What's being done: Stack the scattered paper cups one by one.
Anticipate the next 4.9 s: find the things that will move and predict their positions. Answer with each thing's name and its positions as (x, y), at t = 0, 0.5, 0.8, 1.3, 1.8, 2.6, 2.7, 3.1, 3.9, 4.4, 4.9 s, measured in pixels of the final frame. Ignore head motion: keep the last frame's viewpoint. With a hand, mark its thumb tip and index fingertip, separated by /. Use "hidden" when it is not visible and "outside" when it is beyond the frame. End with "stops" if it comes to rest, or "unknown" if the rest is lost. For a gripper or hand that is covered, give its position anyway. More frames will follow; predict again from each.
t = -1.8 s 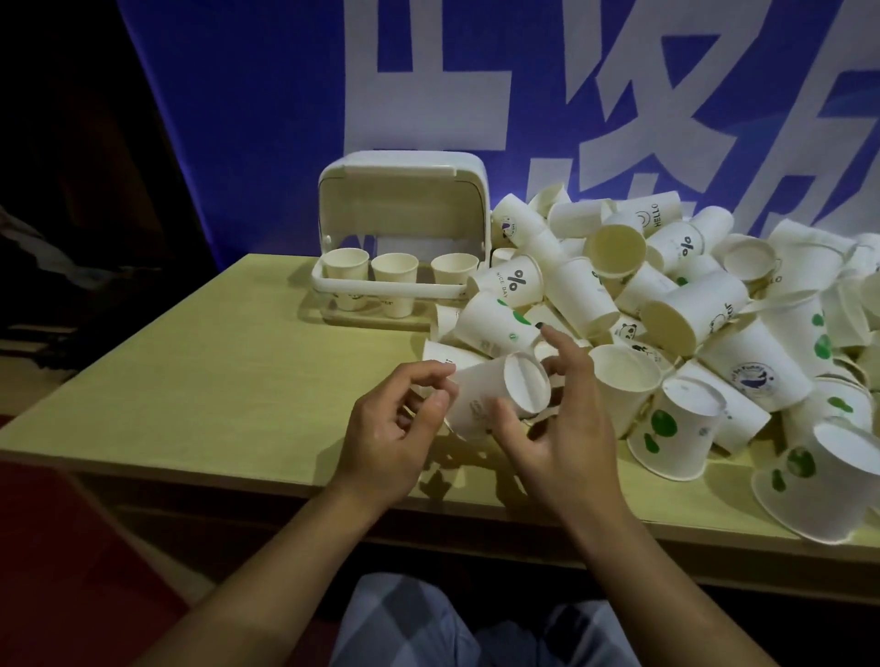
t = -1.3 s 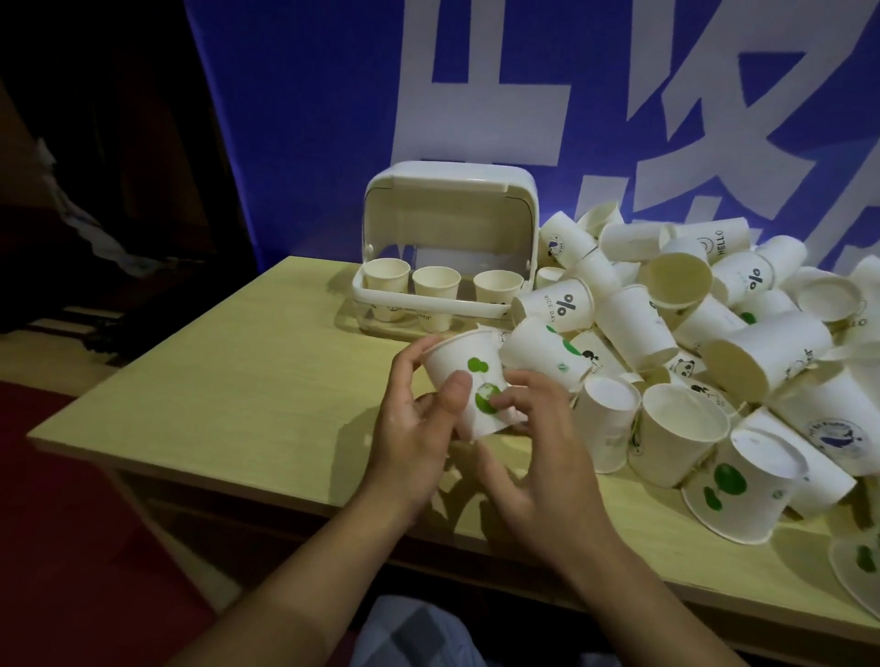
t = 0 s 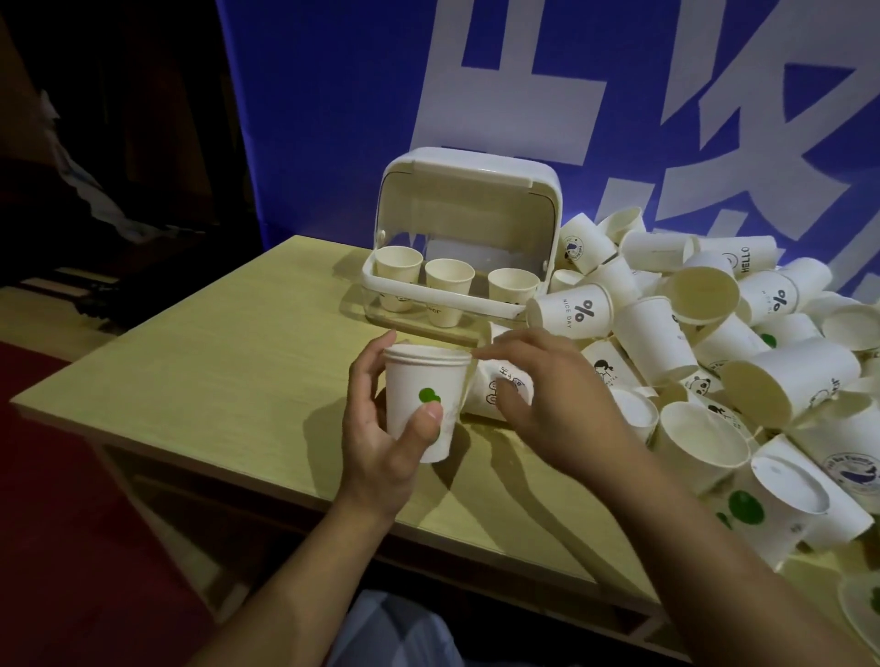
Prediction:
white paper cup with green leaf print: (424, 404) (396, 397) (469, 409) (479, 355) (487, 372) (610, 415) (632, 418) (728, 440) outside outside outside
white paper cup with green leaf print: (428, 352) (395, 346) hidden hidden hidden hidden hidden hidden hidden hidden hidden
white paper cup with rabbit drawing: (498, 391) (482, 393) (520, 291) (491, 302) (506, 328) hidden hidden hidden hidden hidden hidden
white paper cup with percent sign: (571, 312) (571, 312) (571, 312) (571, 312) (554, 295) (656, 289) (686, 293) (791, 345) outside hidden hidden
left hand: (434, 405)/(394, 332) (402, 393)/(363, 332) (487, 415)/(457, 326) (494, 352)/(467, 283) (503, 378)/(484, 305) (637, 419)/(607, 276) (657, 422)/(633, 275) (778, 436)/(757, 298) outside outside outside
right hand: (497, 378)/(471, 344) (479, 413)/(465, 345) (513, 301)/(559, 221) (534, 329)/(517, 286) (553, 316)/(525, 256) (657, 310)/(720, 223) (675, 325)/(764, 205) (804, 401)/(796, 330) outside outside outside

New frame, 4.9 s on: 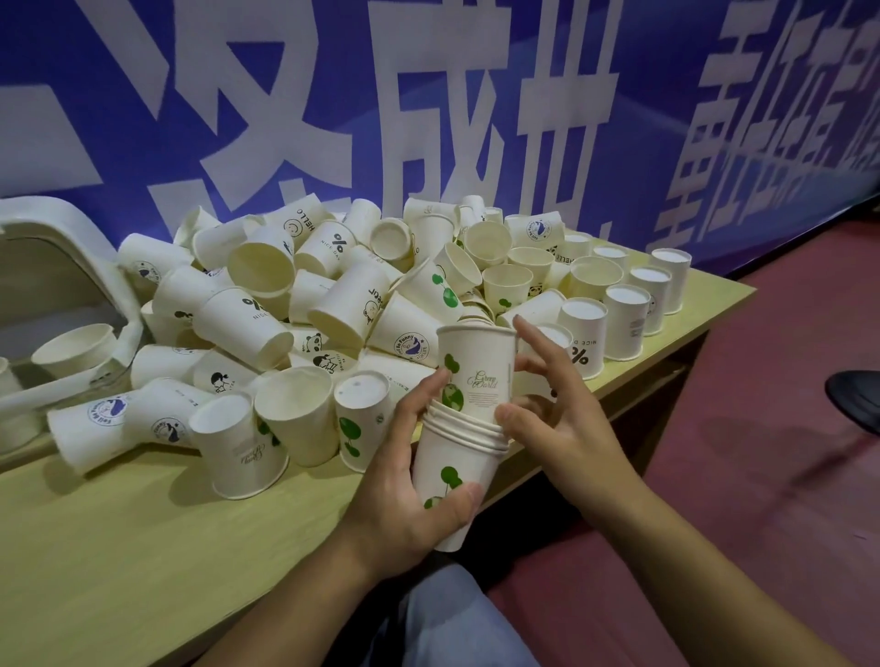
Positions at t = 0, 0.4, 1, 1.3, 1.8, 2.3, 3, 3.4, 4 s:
white paper cup with green leaf print: (451, 487) (455, 469) (473, 476) (469, 478) (432, 466) (414, 484) (425, 482) (431, 484) (338, 491)
white paper cup with green leaf print: (476, 370) (468, 397) (497, 409) hidden hidden hidden hidden hidden hidden
white paper cup with girl drawing: (547, 351) (547, 351) (522, 317) (490, 344) (439, 381) (427, 399) (444, 397) hidden hidden
white paper cup with green leaf print: (468, 347) (468, 347) (468, 347) (468, 347) (468, 347) (463, 353) (485, 324) (442, 366) (351, 377)
white paper cup with blue round logo: (407, 333) (407, 333) (407, 333) (407, 333) (407, 333) (407, 333) (407, 333) (407, 333) (380, 330)
left hand: (483, 486)/(450, 369) (486, 469)/(455, 376) (503, 474)/(485, 364) (506, 475)/(467, 346) (464, 457)/(420, 361) (448, 476)/(410, 374) (459, 478)/(426, 367) (470, 475)/(403, 347) (372, 475)/(320, 360)
right hand: (498, 406)/(516, 316) (538, 367)/(533, 337) (535, 340)/(575, 281) (493, 387)/(516, 284) (481, 340)/(483, 329) (448, 383)/(482, 320) (475, 339)/(525, 283) (468, 379)/(471, 326) (383, 342)/(375, 289)

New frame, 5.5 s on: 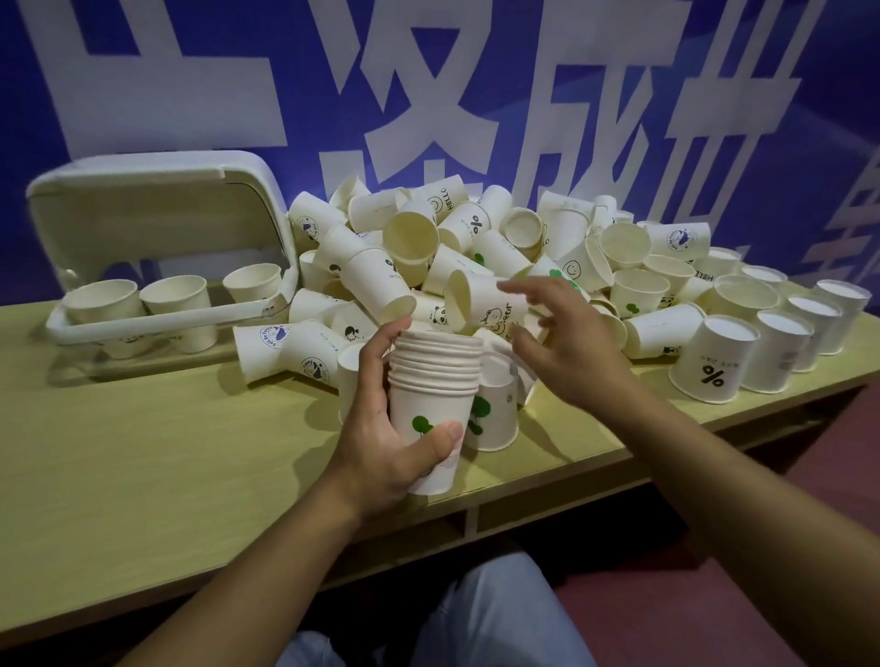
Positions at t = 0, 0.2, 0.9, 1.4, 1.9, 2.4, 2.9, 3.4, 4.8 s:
white paper cup with green leaf print: (429, 437) (428, 430) (420, 429) (390, 451) (391, 466) (448, 478) (412, 472) (397, 476) (448, 468)
white paper cup with cartoon and black lettering: (484, 303) (482, 300) (425, 290) (396, 336) (406, 347) hidden hidden hidden hidden
white paper cup with green leaf print: (491, 407) (491, 407) (491, 407) (491, 407) (508, 363) (474, 316) (435, 351) (418, 353) hidden
white paper cup with blue round logo: (512, 363) (512, 363) (512, 363) (512, 363) (512, 363) (512, 363) (512, 363) (498, 357) (469, 344)
left hand: (460, 425)/(417, 316) (459, 415)/(413, 302) (463, 413)/(386, 286) (431, 421)/(365, 315) (428, 435)/(369, 322) (489, 451)/(442, 317) (450, 441)/(396, 320) (434, 447)/(388, 337) (490, 439)/(438, 318)
right hand: (511, 330)/(497, 284) (482, 328)/(456, 267) (441, 310)/(455, 236) (454, 373)/(435, 315) (500, 352)/(507, 298) (497, 330)/(515, 297) (485, 360)/(459, 328) (501, 379)/(488, 319) (528, 315)/(527, 257)

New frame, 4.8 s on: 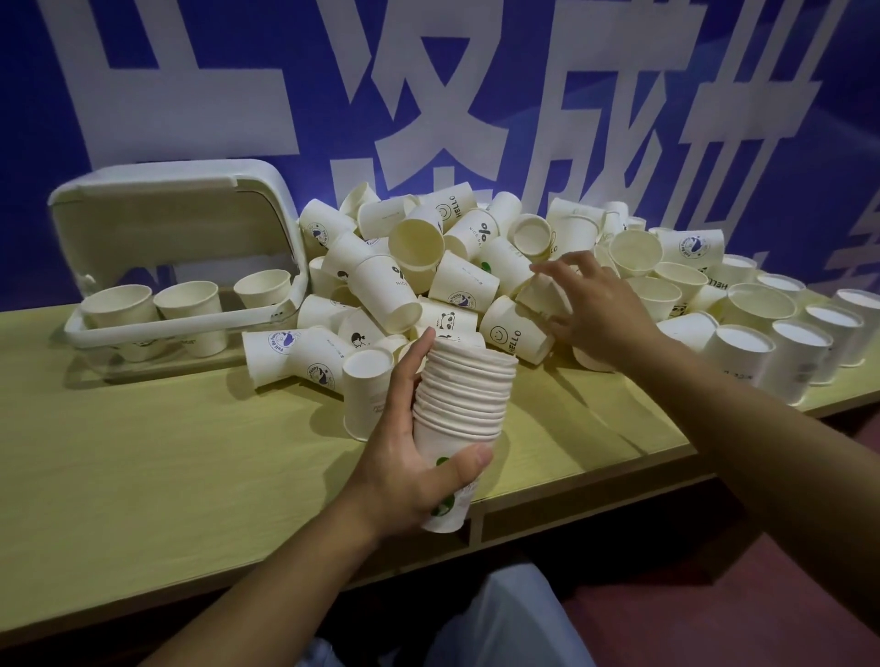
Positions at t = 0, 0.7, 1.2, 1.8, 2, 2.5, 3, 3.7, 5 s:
white paper cup with green leaf print: (448, 479) (422, 488) (322, 505) (385, 499) (367, 496) (253, 496) (276, 524) (321, 410) (405, 409)
white paper cup with green leaf print: (547, 294) (435, 347) (334, 362) hidden hidden hidden hidden hidden hidden
white paper cup with blue round logo: hidden hidden (432, 381) (453, 315) (392, 329) (248, 344) (318, 368) hidden hidden
white paper cup with green leaf print: (367, 392) (367, 392) (367, 392) (367, 392) (363, 394) (356, 397) (373, 303) (328, 279) hidden
white paper cup with percent sign: (385, 293) (385, 293) (385, 293) (385, 293) (385, 293) (385, 293) hidden hidden (425, 248)
left hand: (491, 450)/(440, 327) (460, 449)/(396, 338) (360, 465)/(300, 357) (434, 473)/(379, 340) (414, 458)/(351, 337) (290, 456)/(199, 340) (322, 464)/(290, 344) (360, 359)/(305, 259) (464, 373)/(381, 248)
right hand: (535, 323)/(534, 265) (478, 368)/(467, 337) (417, 392)/(429, 320) (468, 280)/(454, 238) (398, 331)/(378, 294) (354, 377)/(348, 311) (382, 307)/(387, 249) (385, 313)/(367, 267) (427, 264)/(461, 193)

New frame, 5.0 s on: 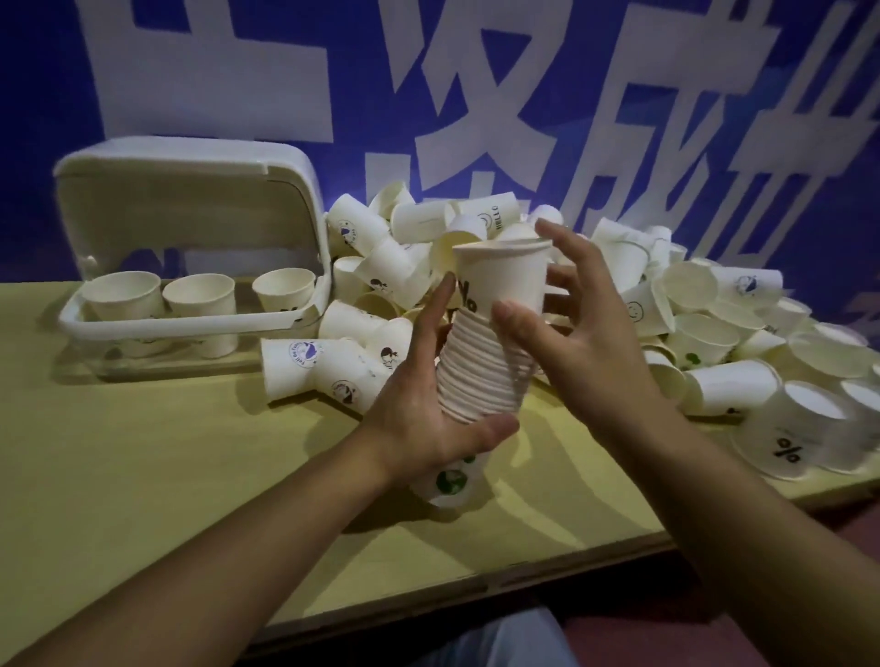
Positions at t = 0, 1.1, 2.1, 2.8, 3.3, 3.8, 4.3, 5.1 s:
white paper cup with green leaf print: (455, 462) (659, 474) (652, 465) (634, 456) (645, 478) (628, 447) (604, 430) (616, 441)
white paper cup with percent sign: (498, 279) (722, 341) hidden hidden hidden hidden hidden hidden
white paper cup with percent sign: (789, 429) (818, 414) (720, 327) (708, 328) hidden hidden hidden hidden
white paper cup with small dark print: (730, 388) (730, 388) (730, 388) (766, 400) (743, 301) (693, 309) (662, 298) hidden
white paper cup with green leaf print: (703, 340) (703, 340) (703, 340) (703, 340) (703, 340) (703, 340) (707, 353) (795, 301)
left hand: (520, 421)/(443, 272) (713, 428)/(692, 313) (714, 418)/(675, 296) (693, 405)/(666, 294) (717, 442)/(704, 322) (685, 399)/(654, 291) (660, 384)/(623, 280) (681, 405)/(656, 289)
right hand: (497, 298)/(541, 218) (819, 401)/outside (766, 355)/(757, 323) (746, 407)/(773, 334) (773, 324)/(803, 304) (734, 342)/(733, 295) (684, 361)/(749, 331) (809, 287)/(866, 268)

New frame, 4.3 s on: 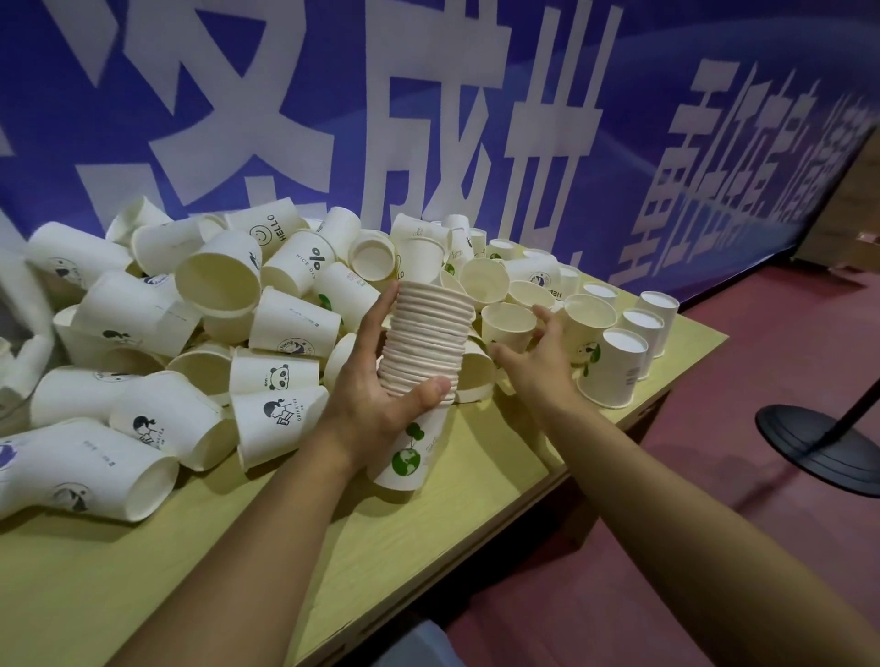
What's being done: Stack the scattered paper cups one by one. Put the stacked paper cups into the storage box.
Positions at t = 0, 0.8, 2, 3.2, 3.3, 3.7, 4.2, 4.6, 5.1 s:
white paper cup with green leaf print: (407, 444) (416, 455) (402, 439) (397, 486) (352, 498) outside outside outside outside
white paper cup with green leaf print: (507, 330) (548, 274) (425, 285) hidden hidden hidden hidden hidden hidden
white paper cup with green leaf print: (473, 371) (473, 371) (485, 369) (494, 210) (412, 205) outside outside outside hidden
left hand: (447, 382)/(399, 280) (467, 400)/(427, 285) (440, 376)/(387, 277) (446, 414)/(397, 288) (405, 419)/(351, 284) (83, 507)/outside outside outside unknown
right hand: (490, 342)/(535, 302) (551, 260)/(590, 236) (473, 355)/(494, 352) (488, 224)/(545, 158) (433, 224)/(465, 178) (77, 205)/(99, 149) outside outside outside

